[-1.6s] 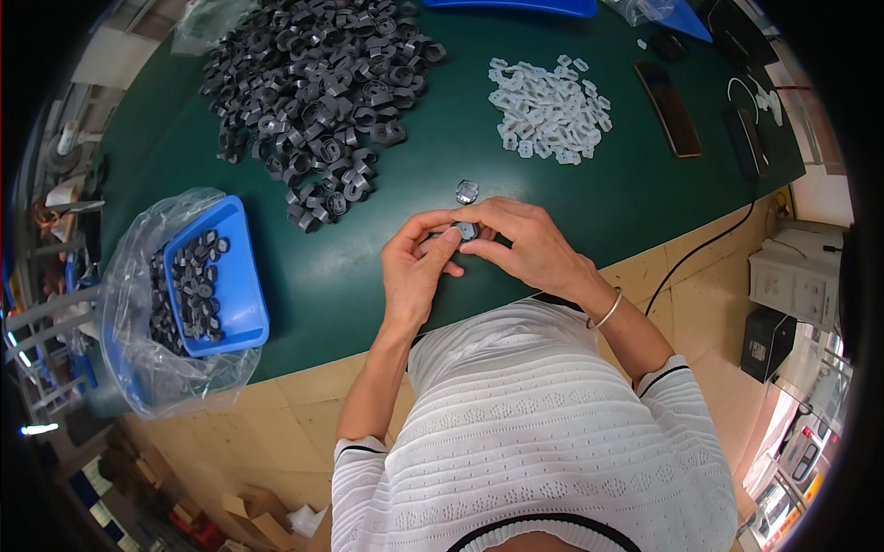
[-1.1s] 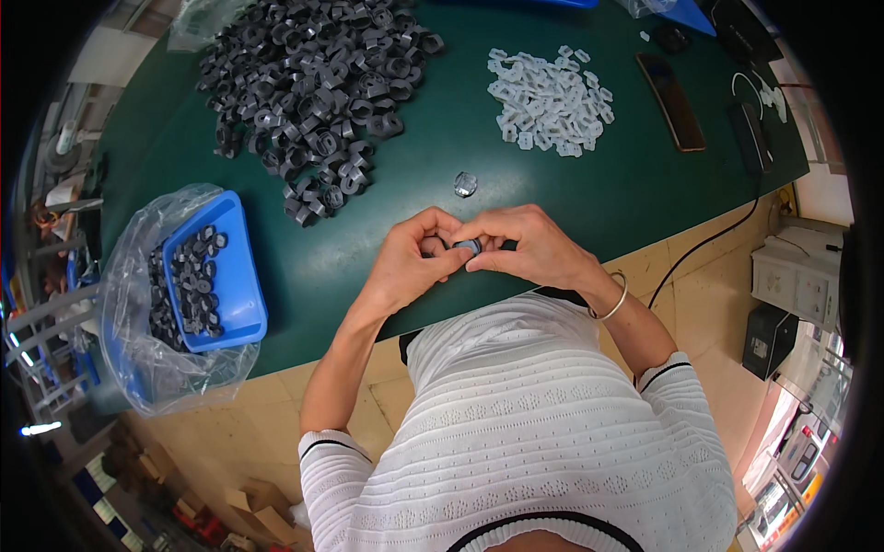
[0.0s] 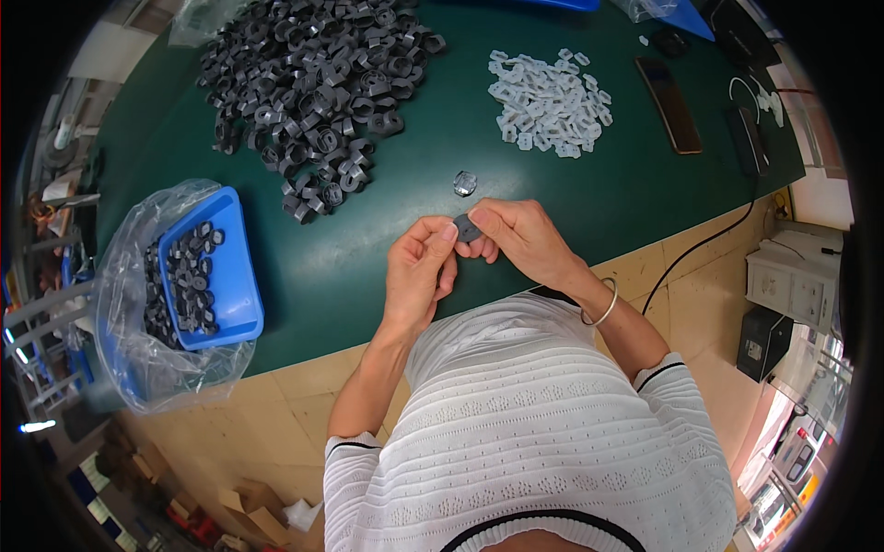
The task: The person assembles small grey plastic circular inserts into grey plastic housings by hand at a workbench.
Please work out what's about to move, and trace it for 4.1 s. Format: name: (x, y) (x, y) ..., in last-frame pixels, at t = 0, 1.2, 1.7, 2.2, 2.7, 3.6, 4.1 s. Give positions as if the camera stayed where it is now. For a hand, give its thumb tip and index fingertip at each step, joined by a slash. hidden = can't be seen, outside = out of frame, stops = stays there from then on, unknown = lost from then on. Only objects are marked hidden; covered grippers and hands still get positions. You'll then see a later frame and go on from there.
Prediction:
dark grey plastic housing: (467, 228) hidden (420, 231) (439, 221) (441, 222) (446, 234) (439, 216)
dark grey plastic housing: (466, 184) (462, 188) (448, 215) (462, 204) (466, 203) (468, 208) (467, 211)
light grey plastic insert: hidden (512, 173) (521, 189) (483, 196) (469, 202) (468, 207) (468, 210)
left hand: (450, 227)/(458, 231) (472, 206)/(450, 180) (455, 227)/(443, 202) (468, 219)/(456, 189) (467, 217)/(456, 188) (466, 223)/(458, 202) (461, 210)/(453, 187)
right hand: (470, 220)/(466, 233) (528, 182)/(522, 161) (524, 190)/(517, 176) (492, 198)/(490, 190) (482, 204)/(484, 203) (472, 216)/(470, 202) (479, 226)/(464, 195)

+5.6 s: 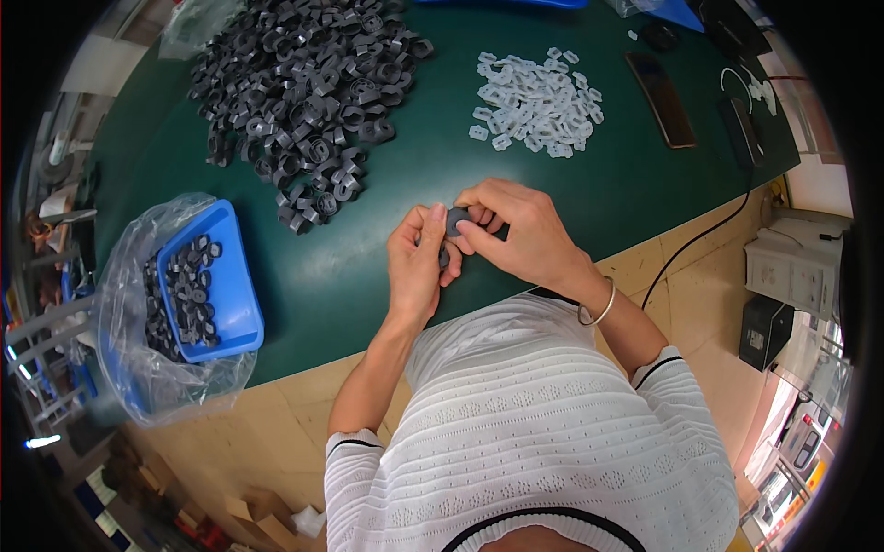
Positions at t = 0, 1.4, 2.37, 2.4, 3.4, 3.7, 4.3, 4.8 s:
dark grey plastic housing: hidden hidden (419, 231) (413, 234) (446, 231) stops
light grey plastic insert: hidden (485, 171) (452, 216) (452, 216) (452, 232) (450, 231) (447, 231) hidden
left hand: (436, 205)/(451, 231) (397, 170)/(399, 144) (429, 234)/(416, 217) (425, 237)/(410, 220) (430, 234)/(436, 214) (436, 237)/(436, 215) stops
right hand: (467, 222)/(469, 211) (489, 174)/(483, 162) (466, 223)/(460, 215) (466, 223)/(461, 214) (466, 234)/(468, 231) (464, 234)/(468, 232) (453, 233)/(464, 237) (450, 231)/(455, 222)

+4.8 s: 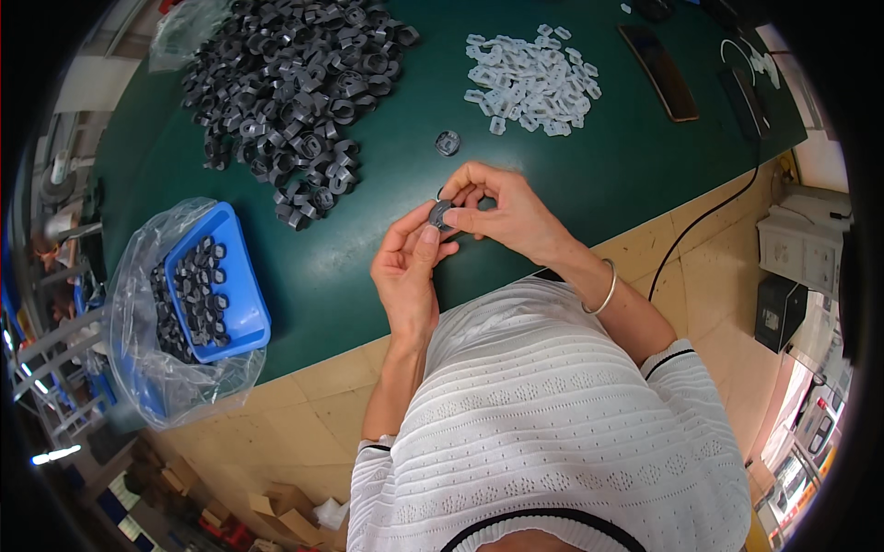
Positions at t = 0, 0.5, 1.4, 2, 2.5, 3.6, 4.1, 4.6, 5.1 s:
dark grey plastic housing: (441, 214) (441, 217) (451, 223) (446, 209) (457, 210) (418, 236) (436, 233) (429, 225) (413, 234)
dark grey plastic housing: (443, 195) (443, 195) (443, 195) (443, 195) (443, 195) (449, 209) (468, 208) (464, 210) (459, 199)
light grey plastic insert: hidden hidden (452, 220) hidden hidden (418, 236) (436, 233) hidden hidden
light grey plastic insert: hidden hidden hidden (497, 125) (497, 125) (481, 176) (484, 172) (472, 189) (466, 198)
left hand: (433, 227)/(428, 203) (437, 229)/(432, 208) (453, 223)/(450, 204) (425, 203)/(437, 216) (437, 205)/(448, 219) (460, 224)/(446, 197) (474, 221)/(476, 196) (461, 199)/(466, 196) (441, 200)/(450, 184)
right hand: (447, 217)/(452, 208) (446, 218)/(448, 213) (463, 240)/(448, 215) (458, 208)/(460, 210) (461, 214)/(459, 198) (495, 177)/(484, 165) (494, 183)/(495, 179) (487, 194)/(482, 190) (481, 199)/(485, 200)

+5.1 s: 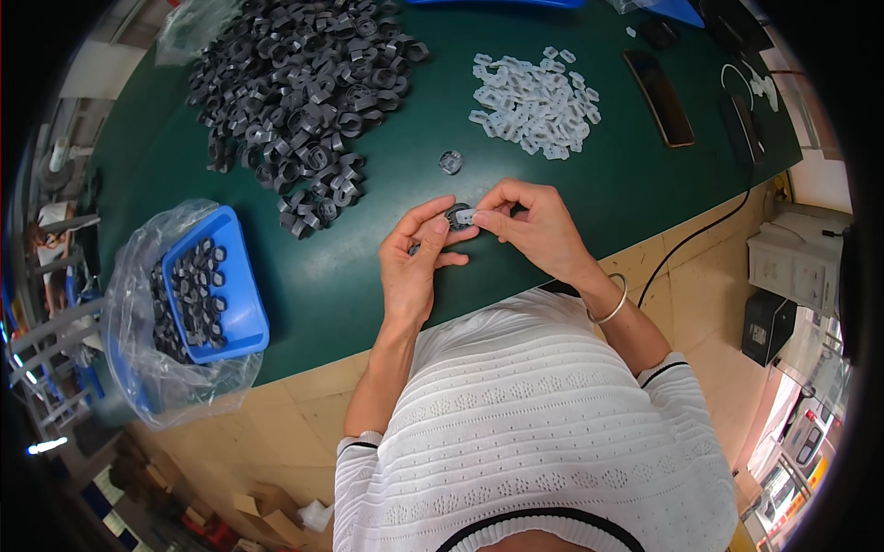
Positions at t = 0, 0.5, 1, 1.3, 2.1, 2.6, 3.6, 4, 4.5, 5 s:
dark grey plastic housing: (459, 217) (458, 216) (454, 217) (458, 223) (461, 226) (461, 239) (467, 221) hidden hidden hidden
dark grey plastic housing: (450, 161) (450, 161) (450, 161) (450, 161) (450, 161) (450, 161) (450, 161) (450, 161) (438, 180) (416, 210)
light grey plastic insert: (466, 217) (461, 218) hidden hidden (459, 226) (462, 236) hidden hidden hidden hidden
light grey plastic insert: hidden hidden hidden hidden hidden (477, 118) (477, 118) (475, 116) (482, 167) (479, 174)
left hand: (442, 218)/(450, 201) (447, 222)/(448, 202) (447, 226)/(450, 206) (451, 233)/(450, 214) (442, 220)/(439, 204) (462, 240)/(459, 221) (448, 215)/(458, 232) (406, 184)/(417, 199) (457, 183)/(432, 170) (445, 204)/(444, 199)
right hand: (479, 218)/(483, 218) (473, 221)/(480, 220) (463, 219)/(466, 209) (465, 228)/(462, 218) (467, 244)/(454, 213) (471, 255)/(454, 225) (473, 224)/(470, 208) (485, 125)/(484, 115) (492, 168)/(491, 162) (488, 186)/(484, 167)

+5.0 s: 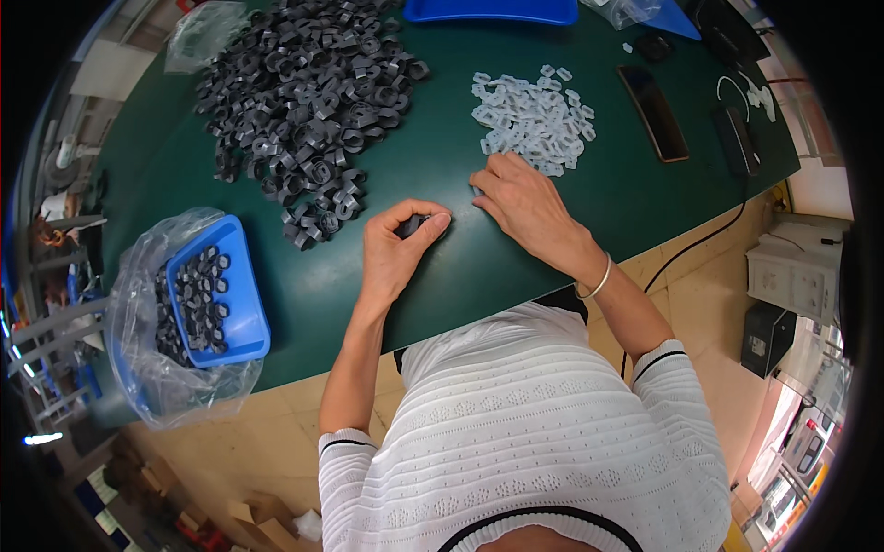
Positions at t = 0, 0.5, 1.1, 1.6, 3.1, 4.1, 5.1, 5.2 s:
dark grey plastic housing: (414, 225) (453, 236) (456, 222) (458, 217) (452, 227) (471, 252) (464, 251) (458, 238)
light grey plastic insert: (477, 190) (469, 217) (467, 219) (458, 220) hidden (471, 250) (460, 238) (459, 236)
left hand: (443, 219)/(442, 214) (452, 222)/(457, 219) (440, 221)/(449, 204) (445, 224)/(446, 205) (443, 234)/(444, 219) (471, 252)/(460, 247) (458, 246)/(452, 234) (451, 241)/(444, 224)
right hand: (485, 202)/(481, 184) (479, 211)/(473, 195) (478, 216)/(475, 213) (472, 222)/(478, 222) (456, 231)/(460, 227) (475, 272)/(462, 245) (462, 266)/(452, 243) (459, 254)/(453, 242)

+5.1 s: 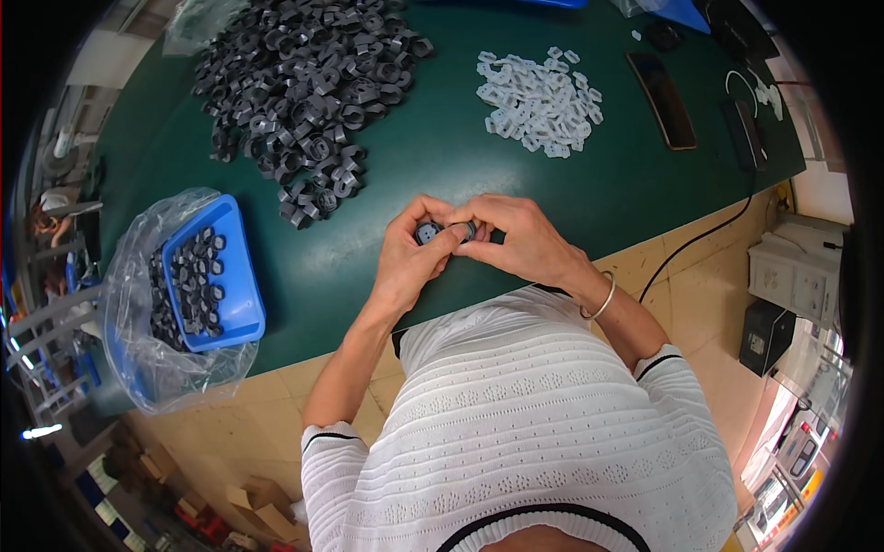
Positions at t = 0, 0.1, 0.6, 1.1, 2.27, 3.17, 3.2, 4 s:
dark grey plastic housing: (466, 230) (460, 217) (452, 214) hidden hidden hidden hidden hidden
dark grey plastic housing: hidden hidden hidden hidden hidden (434, 179) (433, 177) (432, 243)
handful of dark grey housings: hidden hidden hidden hidden (423, 189) (355, 198) (354, 197) (361, 211)
left hand: (459, 225)/(453, 213) (452, 220)/(445, 203) (438, 215)/(444, 221) (232, 254)/(227, 255) (446, 202)/(425, 152) (408, 201)/(383, 173) (410, 200)/(384, 171) (442, 248)/(430, 217)
right hand: (464, 247)/(453, 222) (461, 234)/(455, 222) (459, 214)/(459, 210) (492, 140)/(485, 125) (488, 196)/(479, 177) (447, 171)/(455, 166) (446, 171)/(456, 167) (508, 165)/(497, 148)

